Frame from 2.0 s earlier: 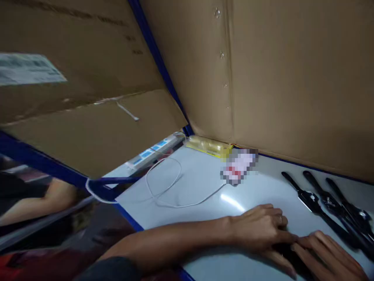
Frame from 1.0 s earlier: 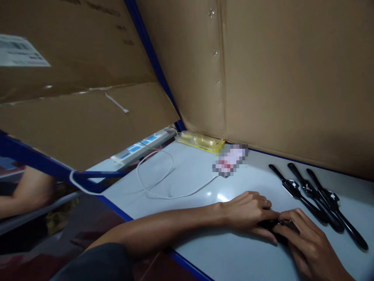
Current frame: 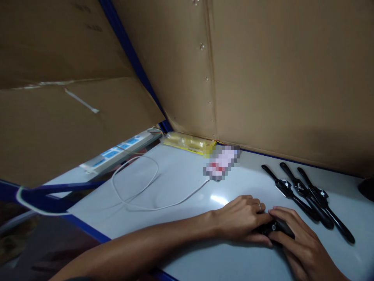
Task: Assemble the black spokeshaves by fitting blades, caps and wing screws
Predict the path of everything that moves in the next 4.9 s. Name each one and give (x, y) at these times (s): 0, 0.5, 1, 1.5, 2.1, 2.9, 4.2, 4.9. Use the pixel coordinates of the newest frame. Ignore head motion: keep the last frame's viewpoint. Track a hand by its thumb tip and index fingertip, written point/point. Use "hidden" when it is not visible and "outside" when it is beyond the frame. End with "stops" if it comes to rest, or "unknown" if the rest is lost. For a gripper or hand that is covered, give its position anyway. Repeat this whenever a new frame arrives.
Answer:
left hand: (275, 249)/(268, 220) (275, 250)/(271, 221) (273, 252)/(269, 222) (273, 249)/(267, 222) (272, 251)/(267, 221) (274, 247)/(267, 222) (274, 250)/(272, 218) (268, 219)/(261, 222)
right hand: (284, 235)/(272, 237) (281, 233)/(273, 230) (277, 232)/(272, 226) (279, 230)/(271, 224) (281, 238)/(273, 241) (275, 238)/(268, 232) (281, 231)/(271, 225) (275, 224)/(271, 221)

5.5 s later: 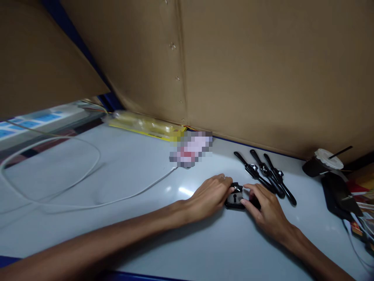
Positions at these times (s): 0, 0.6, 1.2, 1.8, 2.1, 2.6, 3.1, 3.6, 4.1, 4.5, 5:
black spokeshave: (236, 201) (229, 199) (226, 212) (230, 202) (229, 203) (226, 181) (228, 170) (235, 172) stops
black spokeshave: (252, 171) (252, 171) (252, 171) (252, 171) (258, 174) (268, 174) (276, 199) (252, 202) (242, 206) stops
slotted steel blade: (235, 199) (230, 195) (224, 177) (225, 174) hidden hidden hidden (222, 166) stops
black cap with screw: (236, 188) (231, 184) (223, 166) (226, 164) (233, 157) stops
left hand: (231, 187)/(226, 194) (228, 183)/(222, 190) (219, 168)/(215, 174) (221, 163)/(219, 164) (236, 199)/(235, 178) (229, 187)/(231, 167) (227, 174)/(231, 164) (236, 192)/(240, 182) (243, 219)/(235, 204) (240, 218)/(227, 213) (243, 220)/(228, 217)
right hand: (244, 199)/(242, 192) (247, 205)/(240, 203) (243, 211)/(243, 213) (263, 184)/(260, 181) (267, 184)/(264, 177) (274, 184)/(268, 174) (289, 208)/(285, 209) (261, 203)/(255, 201) (248, 208)/(241, 210) (247, 207)/(238, 209) (245, 209)/(239, 213)

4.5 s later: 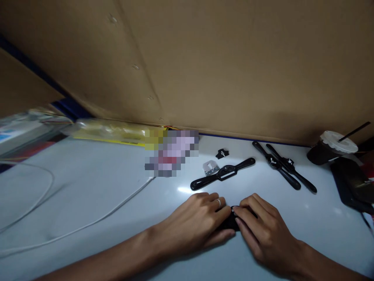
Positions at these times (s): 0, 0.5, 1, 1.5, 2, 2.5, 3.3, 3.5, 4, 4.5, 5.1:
black spokeshave: (231, 219) (233, 222) stops
left hand: (235, 228)/(221, 223) (238, 233)/(220, 230) (233, 237)/(219, 229) stops
right hand: (242, 216)/(232, 218) (240, 219)/(233, 224) (253, 218)/(237, 227) (249, 224)/(236, 229) (247, 231)/(231, 235) (247, 231)/(233, 234) (240, 222)/(236, 226) (237, 228)/(237, 236) (237, 228)/(232, 230) (237, 230)/(234, 236) (237, 227)/(235, 233)

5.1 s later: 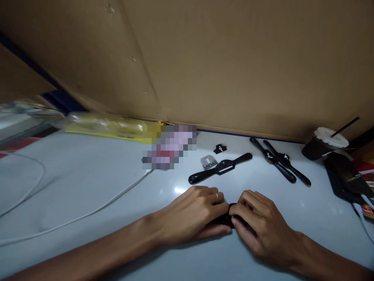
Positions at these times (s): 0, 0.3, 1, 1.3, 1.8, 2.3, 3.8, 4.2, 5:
black spokeshave: (230, 215) (231, 219) (234, 220) (236, 220) (232, 203) (222, 177) stops
black spokeshave: (271, 157) (271, 157) (271, 157) (271, 157) (270, 156) (271, 158) (244, 215) (230, 220) (228, 224)
slotted steel blade: hidden hidden hidden (245, 192) (241, 178) stops
black cap plate: hidden hidden (237, 211) (249, 183) (246, 168) stops
left hand: (231, 227)/(218, 221) (233, 231)/(219, 224) (233, 234)/(220, 222) (232, 231)/(217, 223) (229, 212)/(215, 209) (217, 183)/(206, 184) (231, 219)/(219, 208) (232, 227)/(214, 216) (237, 241)/(216, 217)
right hand: (234, 218)/(232, 223) (234, 219)/(235, 228) (233, 211)/(240, 219) (249, 179)/(259, 192) (271, 158)/(269, 151) (269, 160)/(268, 158) (245, 196)/(242, 199) (232, 225)/(232, 235) (235, 226)/(231, 239)

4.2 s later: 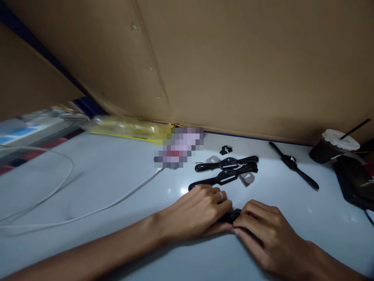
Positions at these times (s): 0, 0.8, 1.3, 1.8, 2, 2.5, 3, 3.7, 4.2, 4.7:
left hand: (237, 226)/(220, 215) (242, 240)/(222, 216) (242, 249)/(222, 220) (243, 245)/(220, 221) (242, 245)/(220, 221) (242, 241)/(221, 221) stops
right hand: (238, 223)/(237, 234) (240, 225)/(236, 238) (244, 227)/(234, 229) (241, 234)/(233, 239) (246, 240)/(238, 254) (248, 250)/(231, 245) (248, 244)/(234, 242) (245, 248)/(231, 248) (246, 247)/(233, 243) (245, 232)/(232, 233)

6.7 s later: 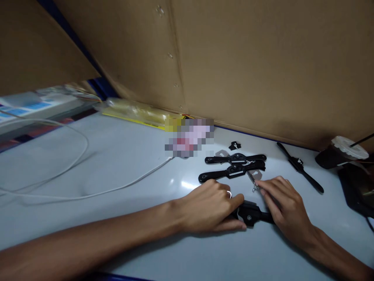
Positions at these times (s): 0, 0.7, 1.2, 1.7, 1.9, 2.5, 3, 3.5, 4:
black spokeshave: (250, 214) (247, 215) (248, 217) (249, 219) (248, 221) (247, 221) (239, 183) (243, 192) (244, 177)
black spokeshave: (295, 163) (295, 163) (295, 163) (295, 163) (295, 163) (296, 164) (296, 165) (294, 165) (255, 218)
black cap plate: (249, 218) (249, 214) (258, 193) (253, 191) (253, 191) (253, 191) (253, 191) (253, 191) hidden
slotted steel blade: (250, 208) (250, 208) (250, 208) (255, 209) (269, 180) stops
silver wing screw: (255, 187) hidden hidden hidden (248, 208) (248, 208) (248, 208) (248, 208) hidden
left hand: (243, 227)/(229, 209) (242, 226)/(229, 211) (243, 226)/(228, 213) (247, 226)/(229, 215) (242, 226)/(226, 214) (241, 226)/(224, 216) (231, 188)/(218, 188) (236, 197)/(222, 193) (232, 175)/(230, 182)
right hand: (264, 192)/(254, 187) (252, 214)/(259, 217) (263, 191)/(256, 188) (260, 197)/(264, 212) (274, 174)/(276, 187) (299, 160)/(298, 159) (298, 161)/(296, 163) (296, 160)/(291, 159) (258, 214)/(250, 210)

